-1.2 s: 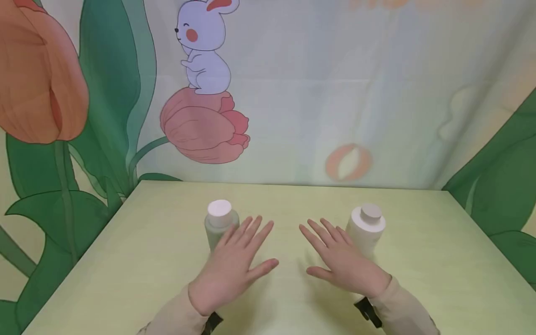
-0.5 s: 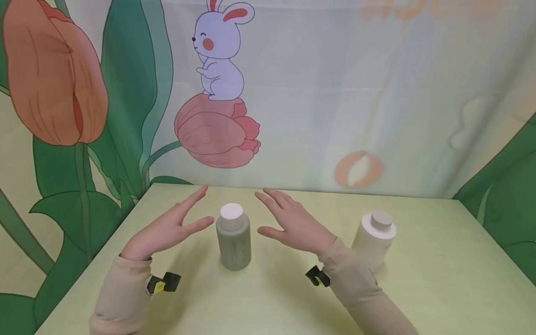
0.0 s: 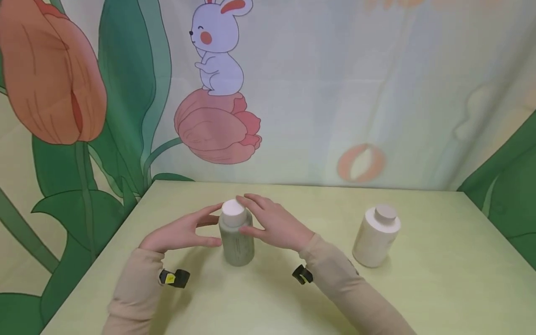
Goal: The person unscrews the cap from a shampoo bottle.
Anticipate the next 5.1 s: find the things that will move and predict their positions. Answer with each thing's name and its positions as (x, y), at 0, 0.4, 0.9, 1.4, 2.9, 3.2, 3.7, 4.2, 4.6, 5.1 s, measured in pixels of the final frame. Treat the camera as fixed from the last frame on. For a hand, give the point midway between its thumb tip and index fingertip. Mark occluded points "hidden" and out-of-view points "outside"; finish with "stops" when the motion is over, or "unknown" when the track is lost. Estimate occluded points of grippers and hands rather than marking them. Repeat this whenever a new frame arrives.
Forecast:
gray-green shampoo bottle: (237, 237) (235, 238) (258, 236) (291, 262) stops
white cap of the green bottle: (234, 211) (232, 210) (269, 213) (305, 245) (309, 251) stops
left hand: (223, 216) (237, 224) (260, 227) (289, 253) stops
right hand: (237, 209) (228, 206) (259, 206) (290, 236) (298, 240) (300, 242) (298, 240) stops

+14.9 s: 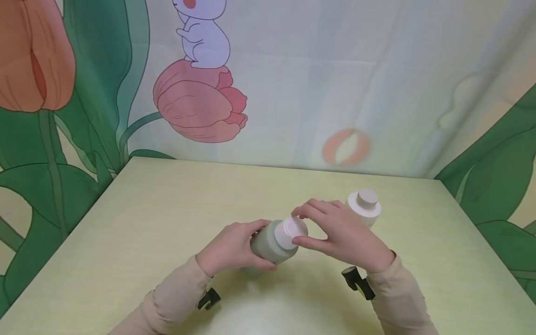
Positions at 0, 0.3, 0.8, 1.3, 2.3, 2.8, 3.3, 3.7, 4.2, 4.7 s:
right hand: (285, 223) (286, 220) (285, 223) (284, 227) (281, 228) (280, 226) (280, 227) (276, 229) stops

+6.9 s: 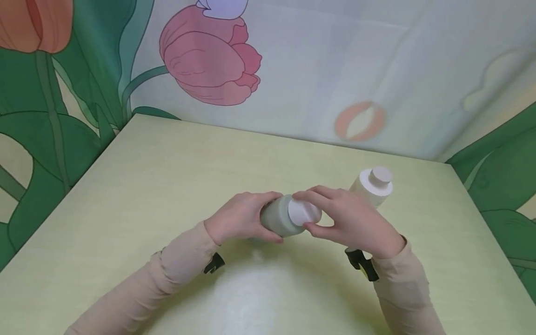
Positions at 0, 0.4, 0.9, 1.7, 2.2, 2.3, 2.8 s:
gray-green shampoo bottle: (279, 218) (280, 215) (263, 199) (208, 172) (200, 186) stops
white cap of the green bottle: (305, 211) (316, 206) (325, 184) (272, 186) (260, 199) (259, 203) (263, 206)
left hand: (276, 216) (276, 214) (263, 196) (212, 166) (204, 177) (203, 178) (198, 166)
right hand: (292, 207) (301, 199) (311, 180) (261, 185) (252, 196) (251, 199) (256, 194)

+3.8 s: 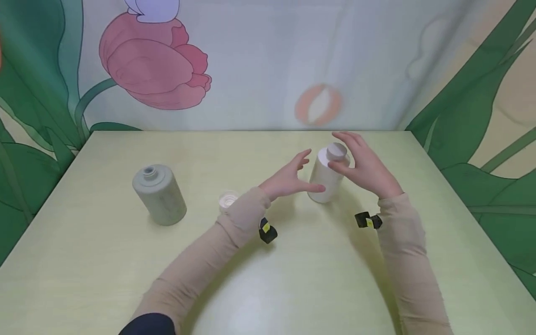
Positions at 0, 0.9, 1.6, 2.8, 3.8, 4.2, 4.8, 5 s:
white shampoo bottle with beige cap: (327, 174) (319, 176) (286, 197) stops
left hand: (305, 168) (311, 177) (282, 197) stops
right hand: (318, 151) (312, 158) (288, 181) (286, 181) (290, 183) stops

